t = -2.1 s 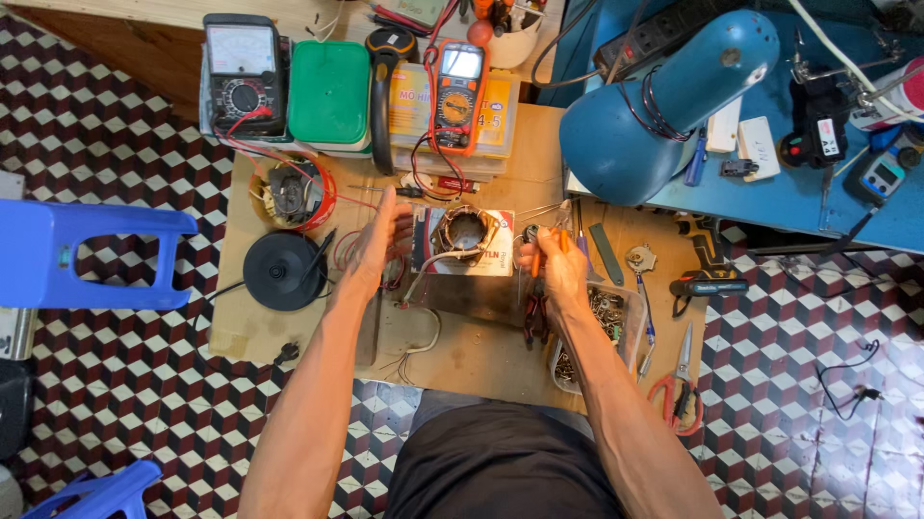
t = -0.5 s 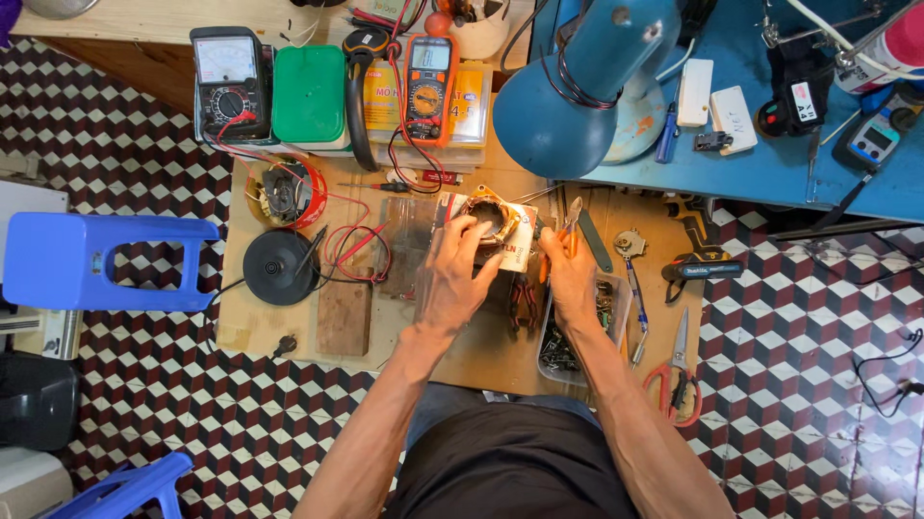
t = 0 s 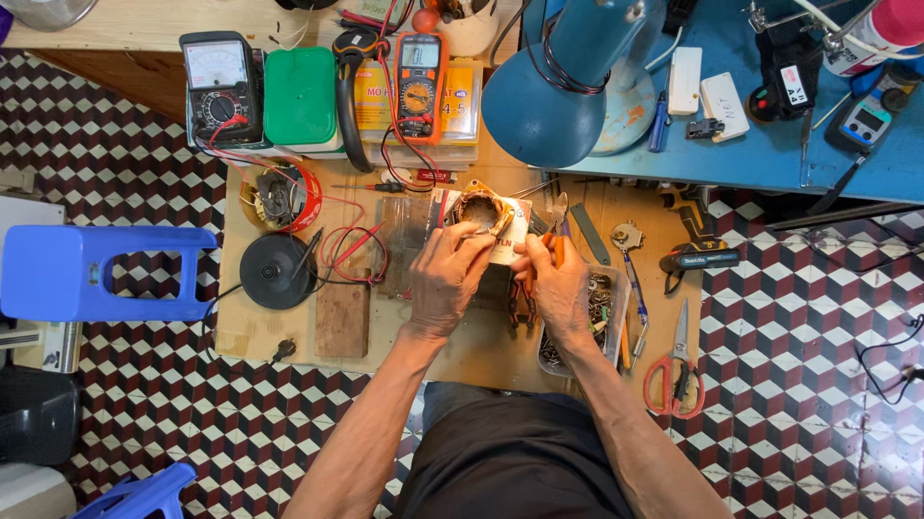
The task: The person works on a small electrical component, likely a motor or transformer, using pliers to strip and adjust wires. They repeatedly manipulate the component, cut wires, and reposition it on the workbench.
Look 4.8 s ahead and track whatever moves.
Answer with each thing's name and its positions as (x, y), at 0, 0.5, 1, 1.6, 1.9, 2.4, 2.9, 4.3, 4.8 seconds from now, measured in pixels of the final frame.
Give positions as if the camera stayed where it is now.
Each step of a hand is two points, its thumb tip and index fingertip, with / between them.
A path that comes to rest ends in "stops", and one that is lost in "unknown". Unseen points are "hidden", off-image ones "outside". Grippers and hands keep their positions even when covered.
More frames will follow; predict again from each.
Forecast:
orange-handled cutting pliers: (557, 235) (541, 229) (547, 217) (540, 209) (534, 209) stops
left hand: (489, 250)/(488, 236) (490, 262)/(488, 249) (474, 254)/(483, 258) (473, 259)/(474, 261) (469, 256)/(460, 261) (464, 264)/(461, 252) (467, 259)/(471, 253) (473, 328)/(455, 330) (437, 252)/(441, 250)
right hand: (533, 237)/(528, 247) (510, 237)/(515, 238) (511, 231)/(519, 233) (501, 222)/(515, 215) (498, 224)/(511, 218) stops

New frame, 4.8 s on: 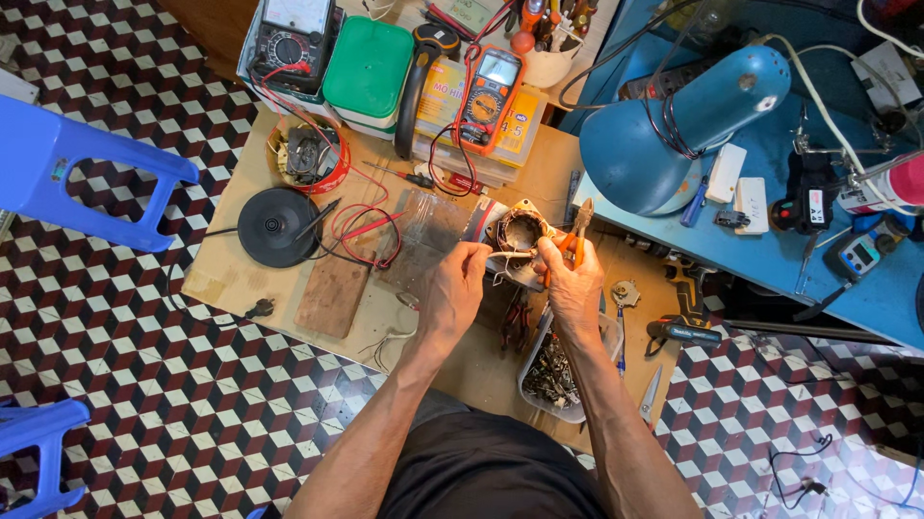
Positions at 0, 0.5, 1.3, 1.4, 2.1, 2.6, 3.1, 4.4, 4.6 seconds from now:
orange-handled cutting pliers: (577, 234) (576, 235) (579, 231) (579, 227) (570, 230) (569, 234) (571, 235) (538, 298) (562, 330)
left hand: (483, 250)/(483, 251) (500, 259)/(496, 248) (511, 259)/(499, 246) (514, 258)/(498, 249) (511, 256)/(510, 242) (509, 241)/(506, 241) (502, 267)/(497, 248) stops
right hand: (545, 240)/(551, 237) (544, 240)/(549, 239) (543, 239)/(547, 240) (543, 238)/(544, 243) (543, 252)/(543, 256) (542, 252)/(543, 258) (542, 252)/(544, 257) (533, 298)/(515, 297) (549, 329)/(540, 346)

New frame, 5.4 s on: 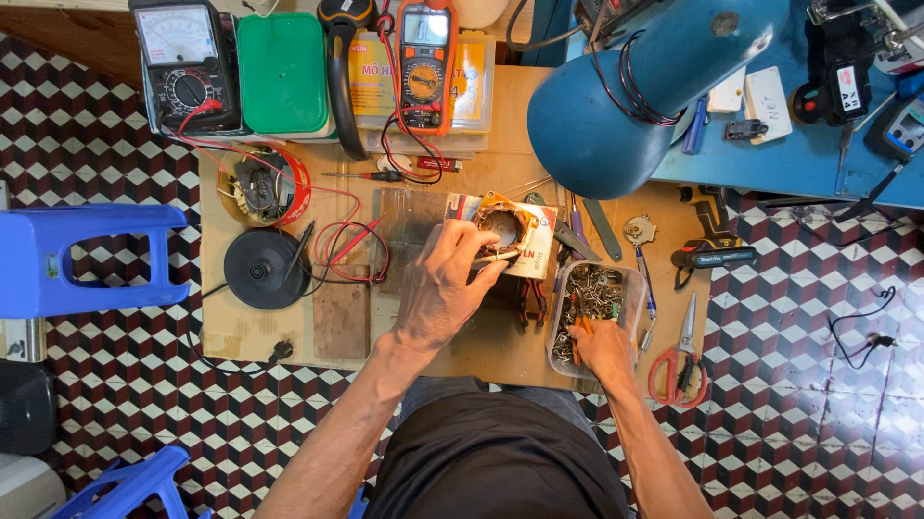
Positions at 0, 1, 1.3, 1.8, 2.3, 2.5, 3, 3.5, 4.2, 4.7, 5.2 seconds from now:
left hand: (499, 265)/(491, 240) (479, 268)/(471, 257) (478, 269)/(469, 262) (475, 266)/(471, 260) (484, 269)/(478, 262) (479, 279)/(476, 270) (497, 265)/(504, 260) (501, 254)/(510, 253) (507, 250)/(517, 258) (505, 277)/(498, 271) (502, 262)/(513, 256)
right hand: (572, 326)/(578, 342) (519, 247)/(529, 256) (546, 248)/(554, 236) (513, 261)/(506, 244) (516, 259)/(509, 243) stops

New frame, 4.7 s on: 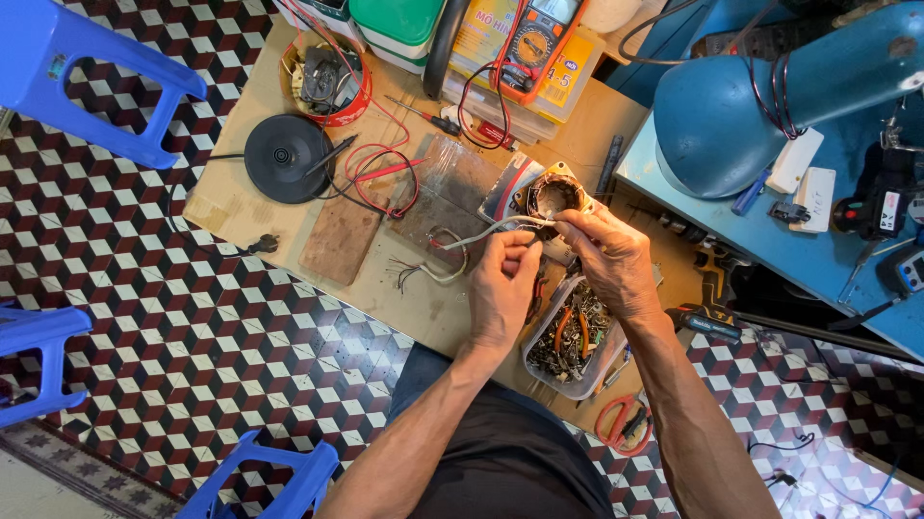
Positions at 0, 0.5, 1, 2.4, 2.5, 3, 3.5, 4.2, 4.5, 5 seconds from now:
left hand: (537, 246)/(531, 240) (541, 231)/(546, 235) (536, 225)/(544, 232) (552, 202)/(548, 199) (556, 208)/(552, 204) (554, 200)/(542, 204) (556, 198)/(546, 191) (555, 209)/(541, 206) (537, 209)/(545, 187) (529, 242)/(527, 227)

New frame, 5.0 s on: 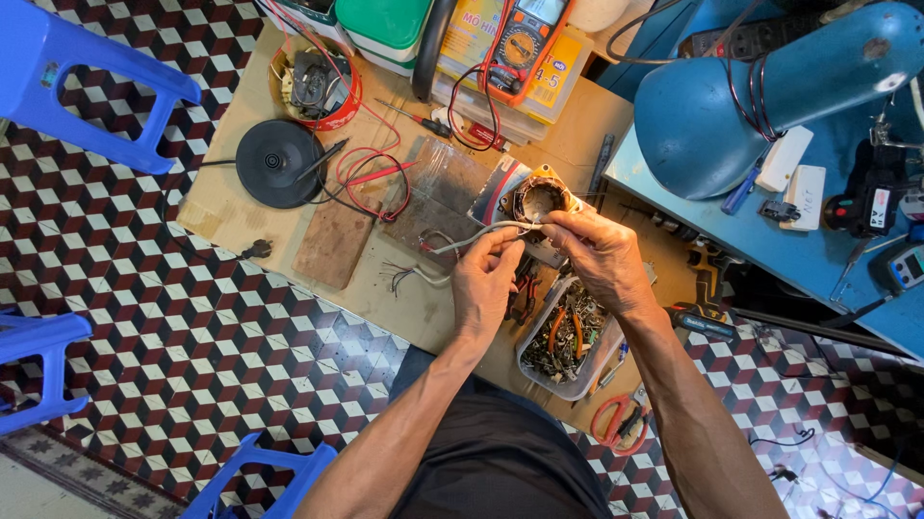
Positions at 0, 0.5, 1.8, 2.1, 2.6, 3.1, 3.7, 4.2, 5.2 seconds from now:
motor stator with copper windings and lead wires: (541, 199) (540, 203) (542, 202) (539, 203) (538, 203) (537, 209) (533, 214) stops
orange-handled cutting pliers: (564, 321) (564, 321) (564, 321) (564, 321) (564, 321) (564, 321) (563, 323) (591, 322) (551, 281)
left hand: (520, 247)/(518, 232) (528, 244)/(520, 231) (515, 239)/(516, 241) (520, 239)/(517, 240) (512, 238)/(514, 240) (508, 240)/(510, 244) (507, 246)/(511, 249) stops
right hand: (549, 235)/(546, 218) (547, 236)/(546, 221) (550, 235)/(547, 220) (546, 237)/(544, 222) (548, 236)/(543, 221) (610, 284)/(595, 295) (553, 330)/(567, 332) (589, 336)/(570, 322) (545, 297)/(532, 282)

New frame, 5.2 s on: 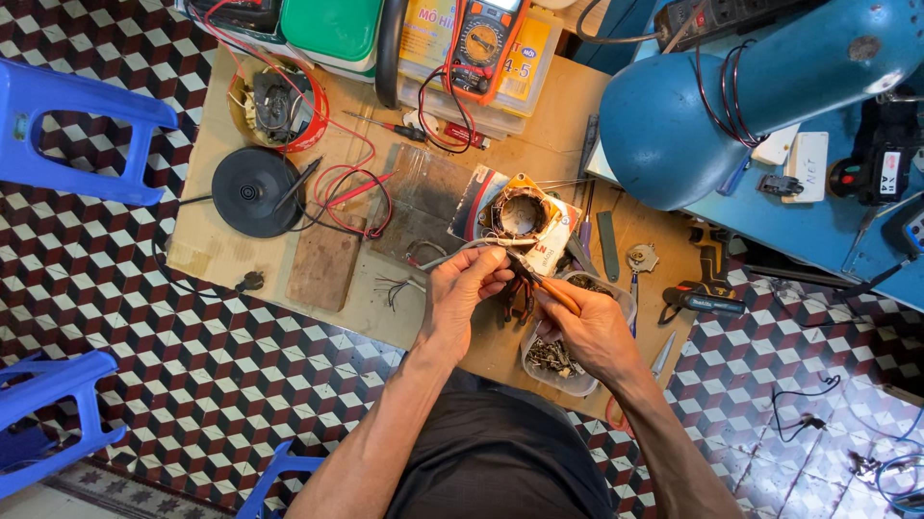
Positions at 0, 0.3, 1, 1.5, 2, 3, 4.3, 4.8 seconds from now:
orange-handled cutting pliers: (549, 287) (548, 285) (544, 284) (544, 285) (546, 286) (542, 287) (567, 355) (567, 355)
left hand: (493, 254)/(499, 257) (492, 255)/(499, 256) (494, 257)/(500, 258) (492, 256)/(500, 259) (493, 256)/(499, 259) (493, 258)/(498, 254) (500, 251)/(506, 226) (500, 253)/(497, 231)
right hand: (545, 300)/(531, 283) (544, 296)/(531, 280) (540, 293)/(529, 279) (541, 295)/(531, 279) (541, 294)/(529, 289) (529, 292)/(541, 288) (517, 229)/(516, 223) (516, 232)/(520, 229)

